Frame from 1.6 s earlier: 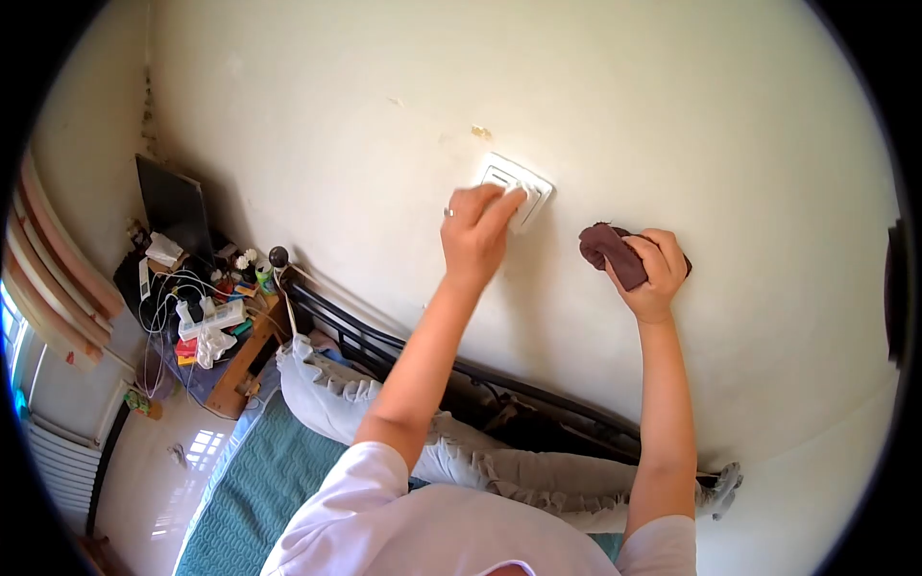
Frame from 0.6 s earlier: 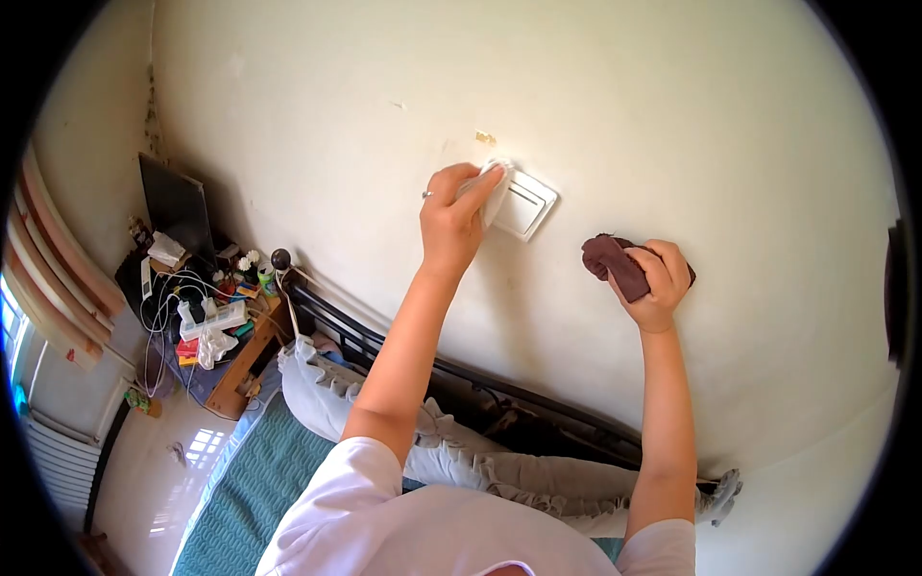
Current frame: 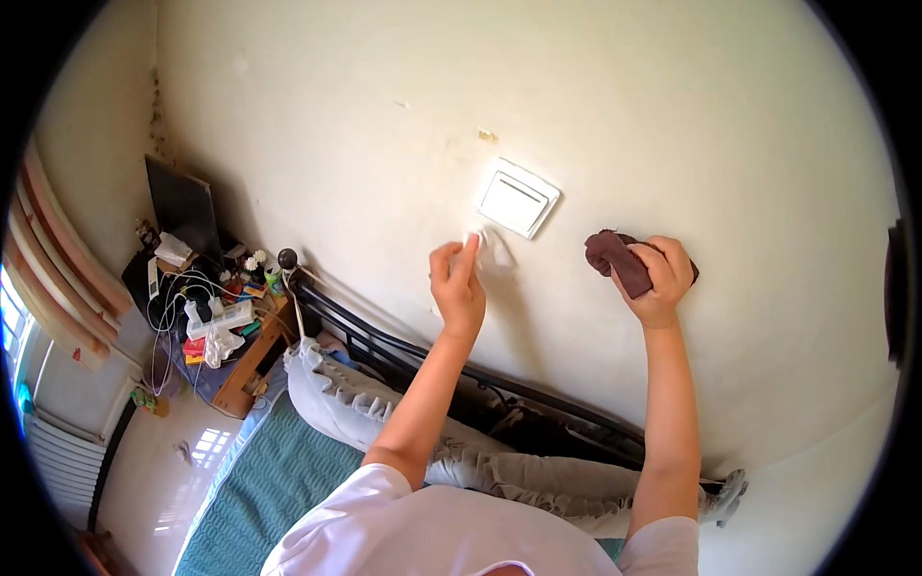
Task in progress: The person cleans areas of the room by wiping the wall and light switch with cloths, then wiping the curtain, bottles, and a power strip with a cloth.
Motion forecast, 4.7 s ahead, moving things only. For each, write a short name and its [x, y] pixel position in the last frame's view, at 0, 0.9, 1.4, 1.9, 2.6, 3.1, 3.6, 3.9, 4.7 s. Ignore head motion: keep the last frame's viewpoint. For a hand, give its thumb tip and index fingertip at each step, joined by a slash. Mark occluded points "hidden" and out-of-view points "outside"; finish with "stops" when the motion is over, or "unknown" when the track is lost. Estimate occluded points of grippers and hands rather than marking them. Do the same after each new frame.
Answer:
white wet wipe: [483, 245] [547, 230] [530, 223] [512, 224] [491, 203] [476, 215] [476, 189] [482, 182] [494, 176]
left hand: [473, 260]/[480, 235] [546, 253]/[568, 234] [514, 241]/[529, 216] [497, 247]/[517, 219] [468, 221]/[489, 190] [455, 233]/[473, 204] [468, 210]/[483, 185] [472, 196]/[478, 182] [463, 185]/[485, 170]

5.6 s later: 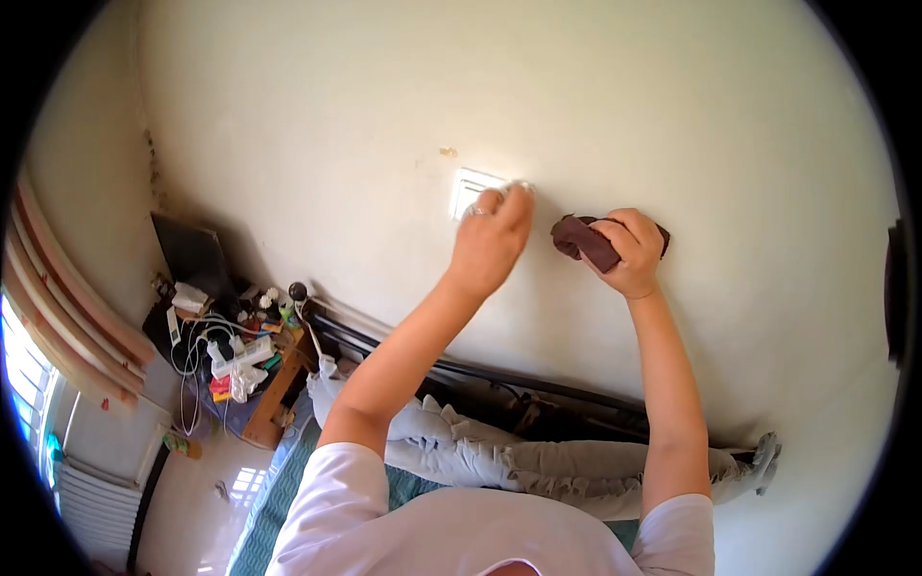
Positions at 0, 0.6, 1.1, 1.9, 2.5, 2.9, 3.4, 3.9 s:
white wet wipe: [520, 189] [364, 244] [492, 378] [446, 372] [444, 378] [433, 374] [439, 377] [445, 375]
dark brown cloth: [592, 240] [587, 239] [599, 242] [700, 404] [509, 468] [706, 492] [469, 532] [440, 543]
gray ruffled headboard cushion: [483, 454] [483, 454] [483, 454] [474, 416] [582, 436] [570, 440] [555, 445] [527, 445]
left hand: [514, 221]/[530, 196] [369, 262]/[363, 243] [481, 399]/[492, 393] [443, 376]/[450, 369] [439, 379]/[448, 376] [428, 374]/[438, 370] [432, 377]/[444, 375] [439, 376]/[446, 373]
right hand: [586, 236]/[597, 228] [584, 234]/[593, 224] [594, 237]/[603, 220] [733, 392]/[721, 374] [507, 472]/[513, 458] [712, 488]/[714, 487] [470, 536]/[477, 518] [436, 539]/[450, 539]

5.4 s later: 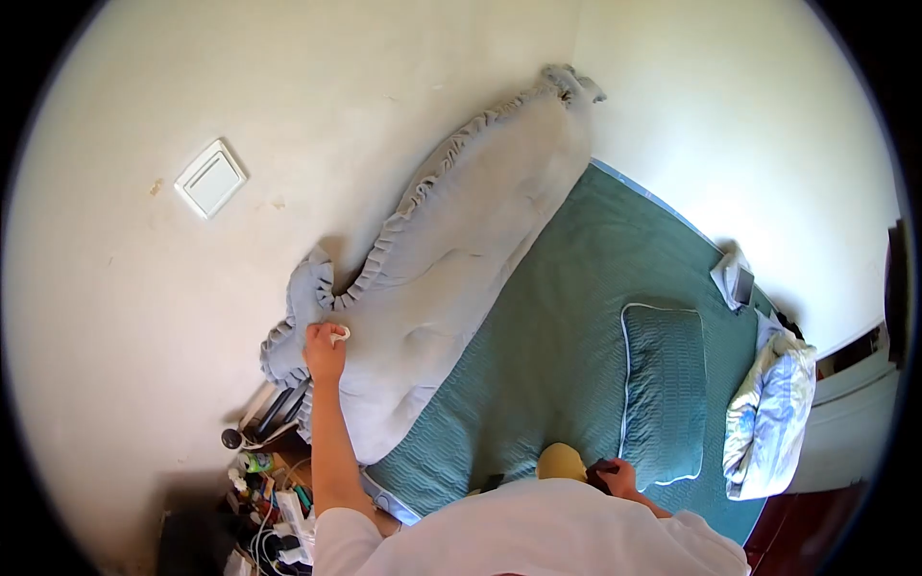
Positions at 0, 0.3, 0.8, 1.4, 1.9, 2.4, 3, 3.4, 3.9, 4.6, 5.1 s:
white wet wipe: [340, 334] [340, 332] [441, 492] outside outside outside outside outside outside outside hidden
dark brown cloth: [599, 474] [581, 456] [581, 471] [602, 447] [610, 430] [510, 505] outside outside outside outside hidden
gray ruffled headboard cushion: [439, 274] [442, 264] [423, 292] [423, 292] [423, 292] [423, 292] [423, 292] [423, 292] hidden hidden hidden
left hand: [338, 343]/[339, 334] [338, 335]/[339, 326] [438, 499]/[440, 491] outside outside outside outside outside outside outside unknown
right hand: [596, 472]/[603, 465] [578, 455]/[585, 445] [580, 474]/[580, 461] [597, 449]/[594, 440] [609, 433]/[605, 425] [505, 504]/[503, 494] outside/[374, 571] outside outside outside outside

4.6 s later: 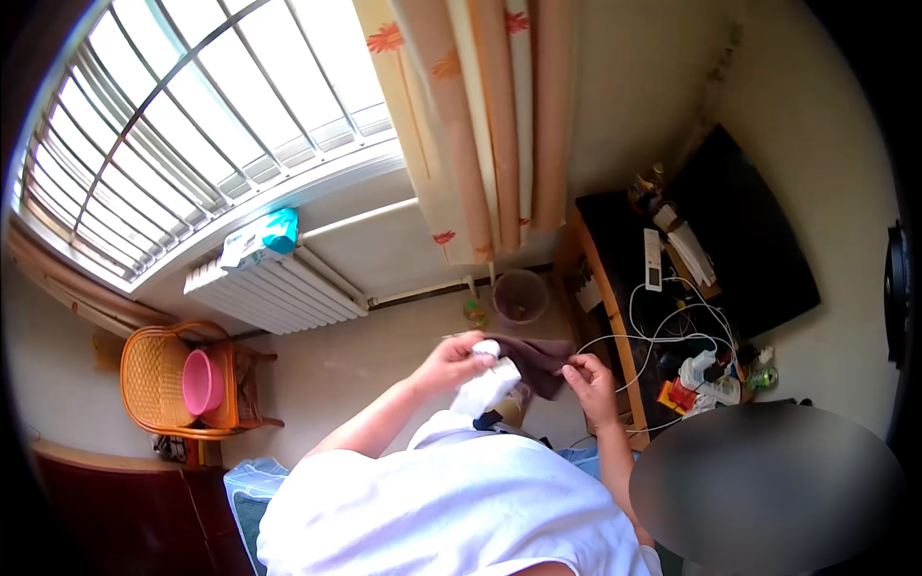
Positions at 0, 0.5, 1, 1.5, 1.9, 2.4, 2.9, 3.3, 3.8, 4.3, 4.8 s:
white wet wipe: [487, 380] [380, 218] [386, 236] [403, 92] [578, 12] [620, 16] [674, 35] [652, 39] [594, 144] [572, 204] [616, 219]
dark brown cloth: [533, 361] [362, 194] [379, 217] stops
peach striped floral curtain: [475, 122] [475, 122] [475, 122] [475, 122] [538, 23] [588, 19] [648, 80] [643, 76] [579, 57] [548, 54] [578, 69]
left hand: [492, 359]/[494, 361] [369, 203]/[367, 205] [384, 218]/[375, 214] [373, 74]/[369, 68] outside outside [687, 19]/[686, 12] [662, 24]/[659, 18] [595, 131]/[600, 124] [571, 184]/[570, 178] [615, 217]/[616, 211]
right hand: [564, 372]/[564, 363] [570, 363]/[568, 357] [566, 342]/[563, 339] [569, 348]/[566, 344] [640, 277]/[637, 269] [636, 261]/[633, 256] [633, 256]/[630, 252] [624, 203]/[645, 186] [543, 175]/[566, 143] [596, 359]/[604, 349] [610, 394]/[614, 386]

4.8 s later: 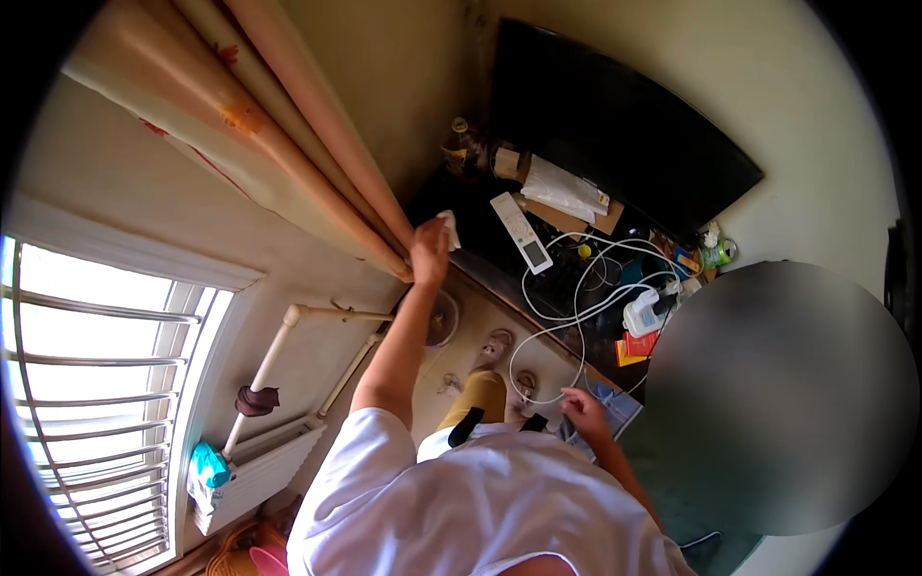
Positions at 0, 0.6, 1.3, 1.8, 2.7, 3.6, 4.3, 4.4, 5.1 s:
white wet wipe: [448, 229] [450, 190] [407, 193] [432, 162] [485, 165] [459, 158] [454, 136] [454, 136] [436, 133]
peach striped floral curtain: [259, 130] [282, 210] stops
plastic bottle with yellow label: [461, 150] [461, 150] [459, 144] [519, 158] [588, 238] [557, 233] [551, 248] [551, 253] [547, 279]
small dark bottle with red cap: hidden hidden hidden hidden [476, 135] [476, 135] [468, 125] [467, 123] [436, 159]
left hand: [445, 230]/[442, 218] [441, 190]/[454, 180] [397, 200]/[395, 189] [415, 172]/[412, 156] [480, 178]/[487, 168] [459, 164]/[460, 154] [467, 119]/[458, 122] [464, 119]/[457, 124] [442, 172]/[430, 141]
right hand: [564, 404]/[564, 390] [544, 332]/[541, 320] [454, 161]/[473, 124] [513, 177]/[548, 136] [577, 260]/[621, 220] [548, 256]/[585, 211] [544, 271]/[578, 223] [544, 275]/[577, 230] [544, 304]/[574, 252]

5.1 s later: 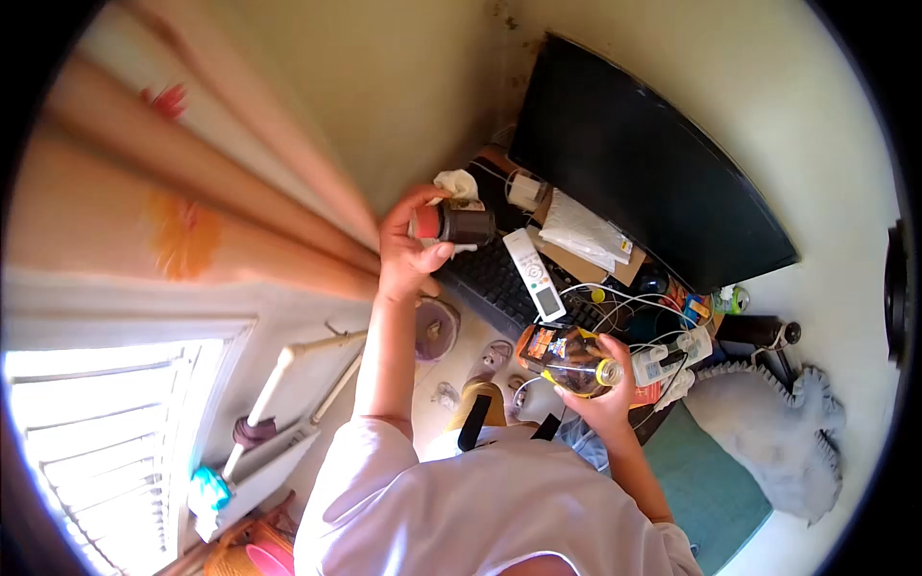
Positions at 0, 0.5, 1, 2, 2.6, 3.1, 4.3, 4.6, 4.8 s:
white wet wipe: [457, 190] [381, 409] [307, 523] [382, 547] outside hidden hidden hidden hidden
plastic bottle with yellow label: [566, 359] [557, 418] [523, 433] [424, 506] [431, 508] [451, 504] [464, 502] stops
small dark bottle with red cap: [455, 225] [369, 375] [285, 510] [366, 518] [260, 562] outside outside outside outside
left hand: [463, 245]/[448, 199] [362, 389]/[354, 362] [312, 527]/[257, 497] [382, 534]/[339, 511] [274, 565]/outside outside outside outside outside
right hand: [561, 387]/[599, 337] [558, 441]/[586, 391] [531, 453]/[543, 406] [448, 504]/[388, 489] [452, 509]/[399, 492] [470, 506]/[424, 487] [483, 505]/[442, 484] [486, 501]/[448, 480] [488, 501]/[451, 479]

